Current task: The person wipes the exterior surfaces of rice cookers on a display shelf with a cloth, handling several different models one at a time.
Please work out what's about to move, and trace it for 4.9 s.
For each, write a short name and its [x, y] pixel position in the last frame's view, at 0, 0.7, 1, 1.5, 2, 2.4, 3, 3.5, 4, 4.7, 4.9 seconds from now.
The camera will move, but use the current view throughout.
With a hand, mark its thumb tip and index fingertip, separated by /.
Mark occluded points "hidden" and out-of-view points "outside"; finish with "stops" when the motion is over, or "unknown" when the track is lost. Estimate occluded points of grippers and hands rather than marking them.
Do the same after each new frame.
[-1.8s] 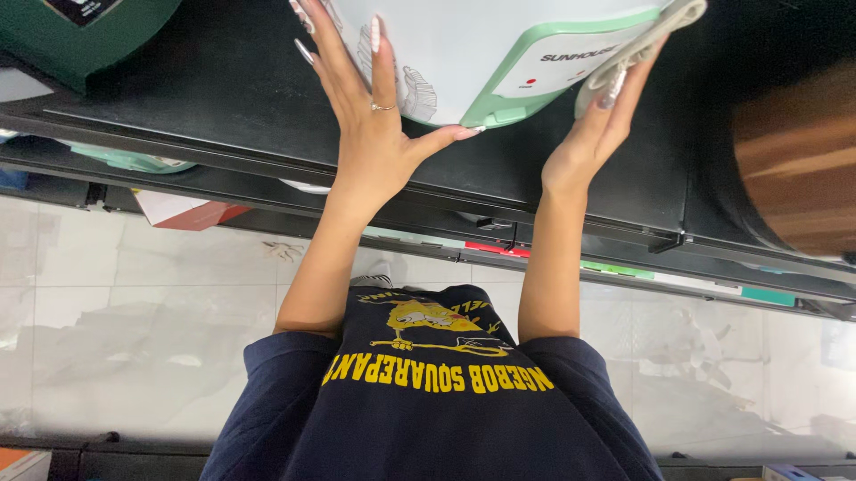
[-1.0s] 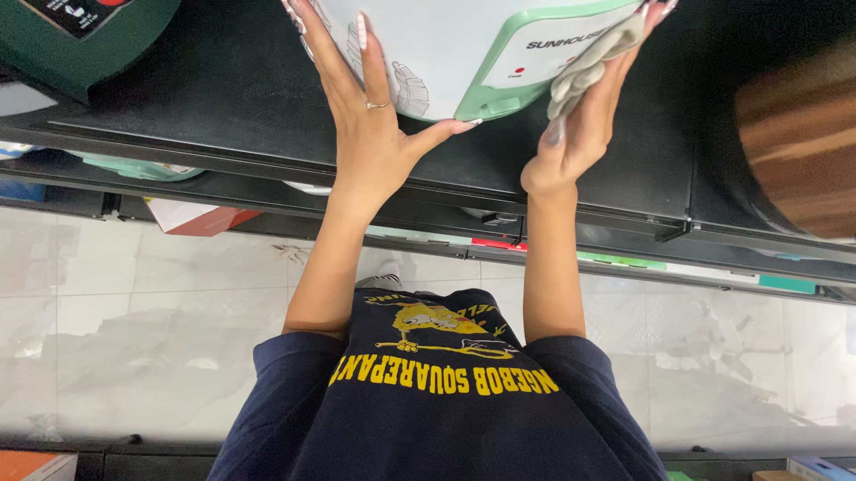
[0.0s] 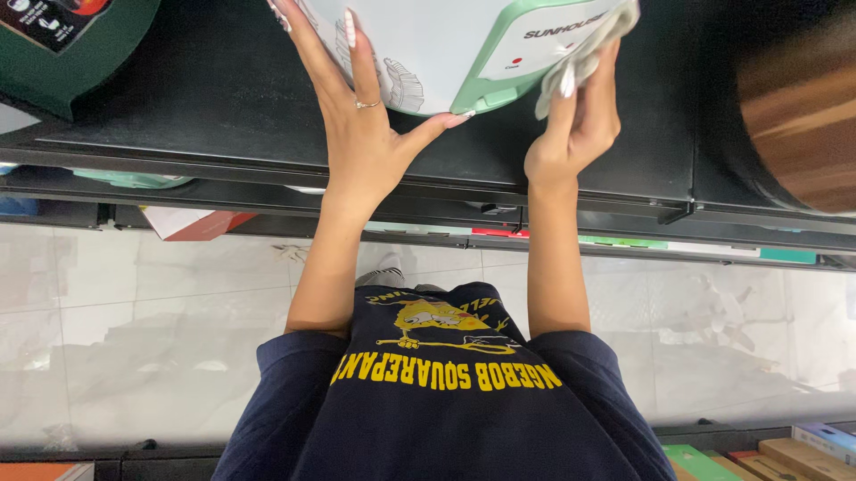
off-white cleaning cloth: [586, 56] [571, 66] [569, 66] [566, 64] [569, 65] [569, 62] [565, 64] [567, 64] [566, 62] [566, 65] [574, 60]
right hand: [569, 74]/[606, 25] [502, 113]/[599, 37] [500, 111]/[597, 34] [503, 109]/[593, 34] [505, 107]/[595, 37] [523, 116]/[593, 37] [578, 121]/[598, 29] [572, 123]/[598, 29] [570, 121]/[597, 28] [564, 122]/[593, 29] [568, 105]/[598, 35]

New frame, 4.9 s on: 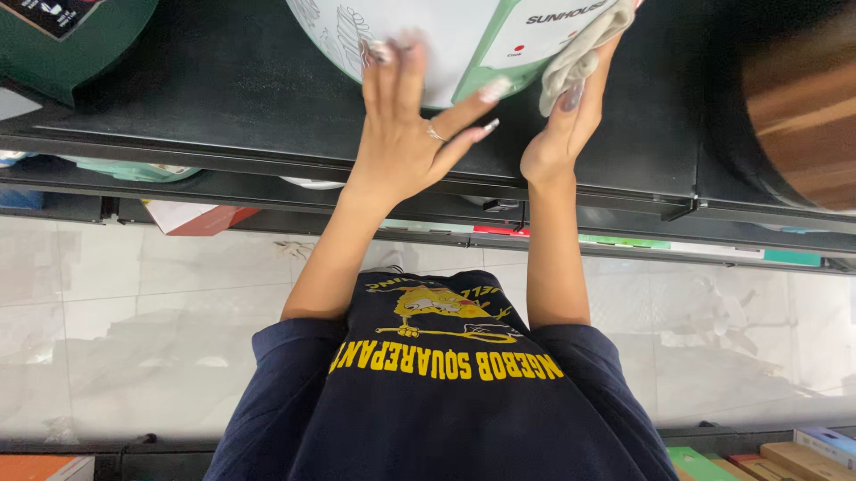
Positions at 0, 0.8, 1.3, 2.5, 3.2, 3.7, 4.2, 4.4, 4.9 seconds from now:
off-white cleaning cloth: [580, 57] [561, 72] [575, 62] [580, 57] [586, 55] [606, 133] [647, 143] [680, 126] [673, 126]
left hand: [475, 136]/[492, 102] [454, 126]/[353, 52] [453, 124]/[355, 54] [455, 125]/[357, 48] [453, 123]/[355, 46] [443, 127]/[326, 49] [625, 178]/[650, 142] [629, 161]/[644, 117] [629, 156]/[640, 117]
right hand: [574, 103]/[605, 31] [583, 59]/[601, 18] [586, 67]/[613, 24] [558, 85]/[622, 43] [583, 65]/[631, 12] [585, 169]/[588, 126] [602, 166]/[610, 130] [663, 157]/[674, 127] [663, 160]/[679, 132]

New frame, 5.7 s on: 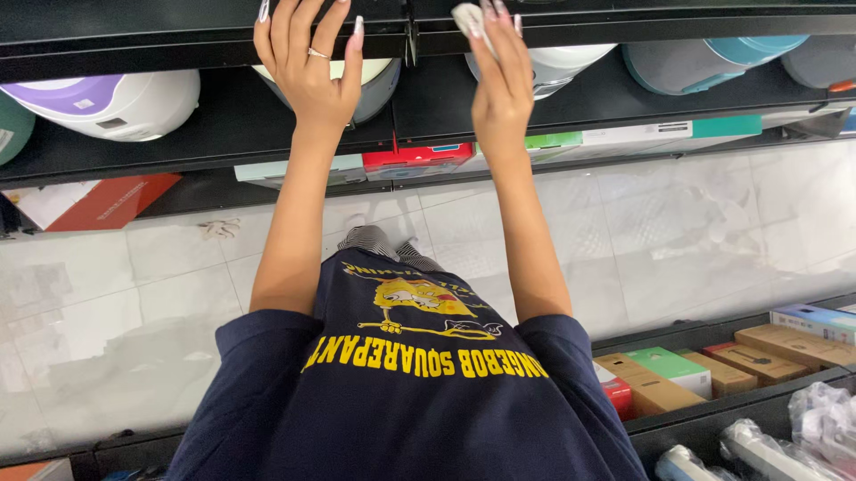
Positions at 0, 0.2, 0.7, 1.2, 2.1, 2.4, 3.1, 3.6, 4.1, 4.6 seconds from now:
off-white cleaning cloth: [472, 21] [514, 24] [448, 28] [559, 26] [584, 32] [601, 31] [584, 33] [604, 59] [570, 110] [476, 146]
left hand: [357, 28]/outside [357, 30]/[348, 5] [366, 25]/[355, 4] [360, 28]/[352, 3] [292, 42]/[289, 22] [445, 93]/[450, 66] [563, 76]/[565, 23] [555, 101]/[559, 46] [487, 143]/[476, 105] [426, 249]/[405, 236]
right hand: [486, 57]/[474, 31] [520, 61]/[512, 35] [466, 68]/[454, 41] [559, 69]/[557, 36] [583, 68]/[586, 35] [598, 70]/[602, 36] [583, 78]/[589, 38] [575, 71]/[577, 33] [520, 109]/[501, 78] [471, 158]/[445, 150]

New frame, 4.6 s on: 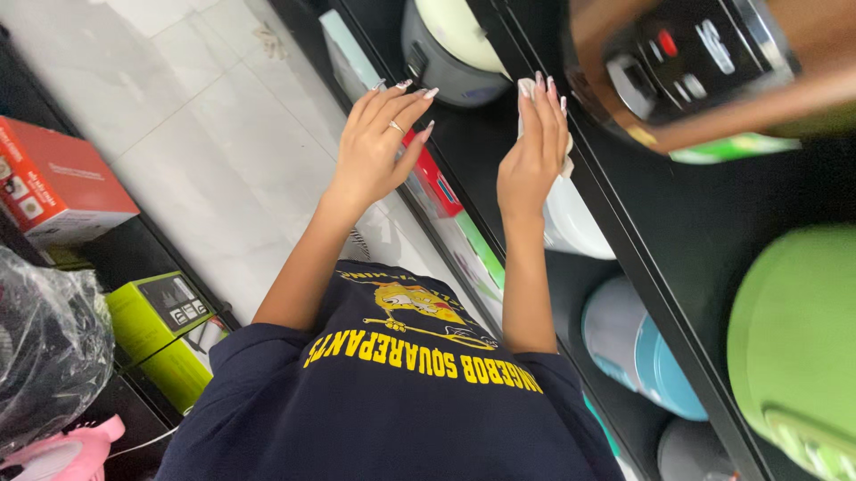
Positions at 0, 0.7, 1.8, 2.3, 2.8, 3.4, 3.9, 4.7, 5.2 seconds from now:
off-white cleaning cloth: [542, 120] [429, 124] [386, 96] [384, 77] [386, 70] [343, 53] [304, 11] outside outside
left hand: [424, 130]/[428, 95] [350, 139]/[343, 101] [328, 98]/[325, 60] [329, 93]/[325, 51] [332, 86]/[327, 47] [345, 97]/[335, 61] [261, 56]/[257, 12] outside outside
right hand: [527, 123]/[524, 92] [446, 133]/[426, 112] [397, 108]/[376, 85] [398, 95]/[376, 69] [398, 88]/[374, 64] [365, 73]/[337, 55] [329, 31]/[299, 3] outside outside

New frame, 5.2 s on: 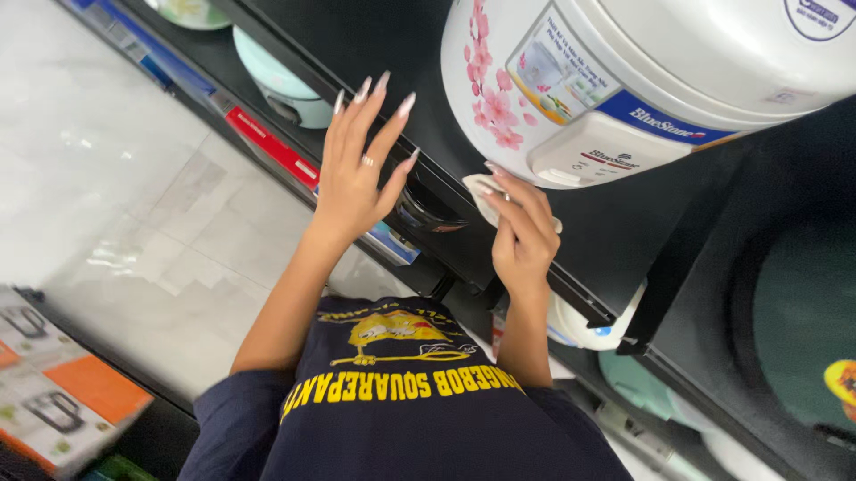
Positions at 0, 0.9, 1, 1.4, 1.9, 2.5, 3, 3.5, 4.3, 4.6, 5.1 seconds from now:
off-white cleaning cloth: [488, 198] [492, 236] [521, 232] [475, 140] [630, 194] [558, 180] [611, 213] [465, 110] [661, 176] [458, 76] [608, 174]
left hand: [406, 158]/[407, 109] [456, 156]/outside [460, 152]/outside [452, 149]/[427, 6] [445, 153]/[439, 16] [440, 153]/[431, 14] [439, 153]/[419, 8] [452, 141]/[434, 8] [446, 152]/[426, 11] [448, 147]/[434, 15] [450, 159]/[439, 12]
right hand: [505, 207]/[491, 193] [499, 241]/[506, 216] [527, 253]/[539, 216] [439, 152]/[484, 121] [654, 198]/[727, 206] [565, 188]/[591, 160] [627, 237]/[656, 206] [437, 128]/[460, 76] [721, 196]/[721, 182] [457, 98]/[448, 45] [635, 181]/[678, 155]

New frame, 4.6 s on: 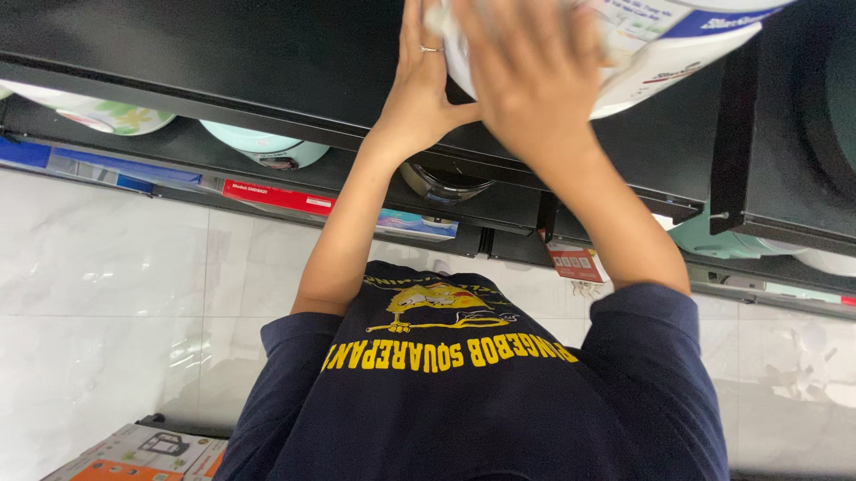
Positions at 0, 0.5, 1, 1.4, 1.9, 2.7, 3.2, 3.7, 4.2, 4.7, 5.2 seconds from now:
off-white cleaning cloth: [495, 33] [682, 46] [519, 121] [718, 41] [663, 96] [679, 77] [689, 68] [626, 92] [554, 89] [561, 74] [654, 94]
white BlueStone rice cooker with pink flowers: [602, 37] [602, 37] [602, 37] [602, 37] [597, 48] [662, 27] [684, 9] [684, 5] outside [668, 42] [668, 42]
left hand: [488, 114]/outside [497, 123]/outside [485, 113]/outside [480, 110]/outside [481, 122]/outside [487, 93]/outside [497, 89]/outside [497, 85]/outside [533, 106]/outside [445, 102]/outside [321, 28]/outside
right hand: [499, 57]/[476, 9] [716, 37]/outside [539, 124]/[510, 110] [751, 26]/outside [657, 104]/[691, 73] [640, 100]/[692, 60] [632, 98]/[700, 59] [557, 127]/[650, 69] [515, 139]/[580, 77] [547, 116]/[577, 67] [638, 124]/[688, 88]

